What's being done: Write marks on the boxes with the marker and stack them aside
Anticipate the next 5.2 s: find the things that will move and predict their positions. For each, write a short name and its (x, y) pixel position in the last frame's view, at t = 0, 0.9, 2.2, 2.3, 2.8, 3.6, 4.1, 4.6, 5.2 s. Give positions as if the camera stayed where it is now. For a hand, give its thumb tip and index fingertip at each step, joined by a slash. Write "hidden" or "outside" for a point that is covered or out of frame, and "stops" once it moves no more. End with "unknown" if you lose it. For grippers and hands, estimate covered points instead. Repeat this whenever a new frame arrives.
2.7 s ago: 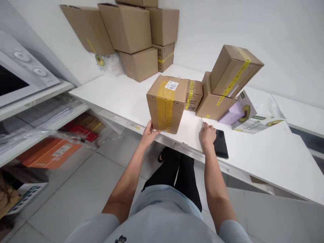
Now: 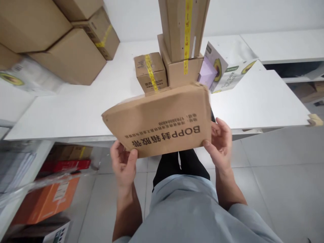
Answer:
brown BOPP cardboard box: (159, 122) (160, 120) (161, 110) (160, 109) (159, 112) (158, 112) (160, 113) (160, 111) (161, 110)
white marker with blue cap: hidden hidden hidden hidden (210, 96) (162, 99) (165, 104) (155, 99) (149, 105)
left hand: (136, 148)/(123, 137) (153, 143)/(141, 128) (150, 132)/(143, 117) (153, 131)/(148, 118) (157, 131)/(152, 118) (162, 130)/(160, 118) (161, 129)/(161, 118) (161, 128)/(161, 122) (162, 128)/(159, 122)
right hand: (202, 139)/(213, 119) (182, 137)/(184, 117) (193, 107)/(193, 105) (190, 109)/(189, 108) (214, 100)/(211, 92) (159, 97)/(161, 91) (157, 101)/(155, 98) (152, 103)/(159, 108) (148, 109)/(156, 113)

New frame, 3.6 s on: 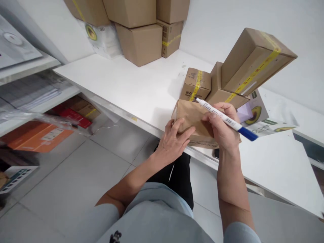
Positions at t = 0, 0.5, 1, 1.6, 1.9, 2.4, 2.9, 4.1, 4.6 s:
brown BOPP cardboard box: (200, 123) (201, 125) (202, 124) (204, 123) (204, 124) (203, 118) (199, 113) (203, 116) (203, 116)
white marker with blue cap: (226, 119) (226, 124) (228, 117) (220, 119) (223, 119) (275, 162) (210, 144) (217, 152) (217, 152)
black smartphone: (216, 153) (216, 153) (216, 153) (216, 153) (216, 153) (216, 153) (216, 153) (198, 149) (187, 147)
left hand: (186, 138)/(194, 128) (185, 137)/(194, 129) (186, 136)/(193, 132) (187, 136)/(192, 131) (187, 136)/(192, 131) (182, 128)/(186, 120) (179, 124)/(182, 113) (179, 154)/(184, 138) (169, 144)/(171, 131)
right hand: (211, 113)/(212, 109) (205, 114)/(201, 110) (203, 114)/(201, 120) (195, 116)/(196, 122) (198, 115)/(198, 123) (261, 140)/(260, 135) (215, 140)/(216, 131) (182, 165)/(212, 146) (191, 152)/(195, 142)

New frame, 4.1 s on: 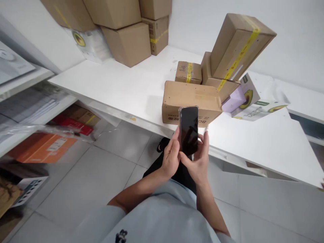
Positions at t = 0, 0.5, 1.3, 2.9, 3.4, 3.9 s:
black smartphone: (189, 130) (178, 131) (180, 131) (184, 131) (185, 130) hidden
left hand: (176, 141)/(179, 127) (165, 134)/(167, 123) (166, 134)/(168, 123) (170, 134)/(171, 123) (173, 138)/(177, 127) (170, 131)/(173, 126)
right hand: (180, 152)/(206, 131) (187, 138)/(189, 130) (186, 137)/(192, 131) (188, 139)/(195, 132) (174, 151)/(191, 128) unknown

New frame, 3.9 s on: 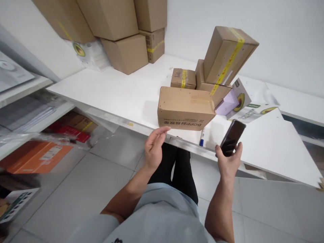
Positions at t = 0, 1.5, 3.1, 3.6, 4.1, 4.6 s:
brown BOPP cardboard box: (186, 108) (170, 111) (280, 74) stops
small cardboard box with yellow tape: (183, 79) (183, 79) (183, 82) (177, 82) (179, 108) (181, 112)
white marker with blue cap: (202, 136) (202, 136) (202, 136) (202, 136) (202, 136) (204, 129)
left hand: (165, 134)/(168, 129) (137, 98)/(145, 99) (194, 88)/(193, 84) (180, 90)/(173, 75) (169, 126)/(168, 108) (167, 129)/(174, 120)

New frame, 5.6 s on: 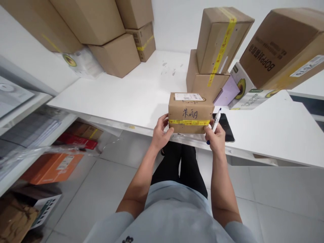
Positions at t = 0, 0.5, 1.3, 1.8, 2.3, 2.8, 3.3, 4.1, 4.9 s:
white marker with blue cap: (215, 125) (219, 124) (215, 129) (217, 134) (212, 127) (226, 124) (271, 129) (244, 108) (236, 121)
left hand: (174, 127)/(169, 114) (179, 133)/(177, 115) (181, 133)/(178, 121) (175, 131)/(167, 128) (183, 131)/(181, 119) (183, 131)/(181, 120) (188, 128)/(196, 121) (189, 128)/(196, 121) (181, 134)/(175, 125)
right hand: (205, 125)/(207, 120) (205, 128)/(213, 115) (203, 131)/(206, 122) (203, 133)/(211, 134) (204, 131)/(206, 119) (225, 126)/(225, 113) (244, 116)/(242, 108) (230, 103)/(227, 108) (227, 111)/(223, 111)

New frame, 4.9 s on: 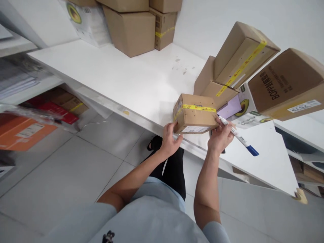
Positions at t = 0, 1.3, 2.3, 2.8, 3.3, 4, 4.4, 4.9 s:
small cardboard box with yellow tape: (195, 114) (197, 111) (197, 110) (199, 110) (199, 109) (201, 108) (204, 109) (204, 109)
white marker with blue cap: (237, 135) (255, 117) (251, 113) (262, 131) (205, 134) stops
black smartphone: (222, 150) (222, 150) (222, 150) (222, 150) (222, 150) (218, 135) (224, 150) (202, 140)
left hand: (179, 134)/(177, 123) (189, 125)/(198, 120) (188, 125)/(198, 120) (188, 122)/(196, 117) (189, 119)/(195, 114) (192, 120)/(196, 112) (183, 143)/(185, 141) (188, 141)/(190, 134)
right hand: (232, 124)/(226, 123) (226, 111)/(221, 115) (221, 111)/(218, 116) (244, 122)/(236, 125) (201, 132)/(203, 133) (209, 142)/(225, 137) (218, 156)/(233, 155) (191, 154)/(212, 143)

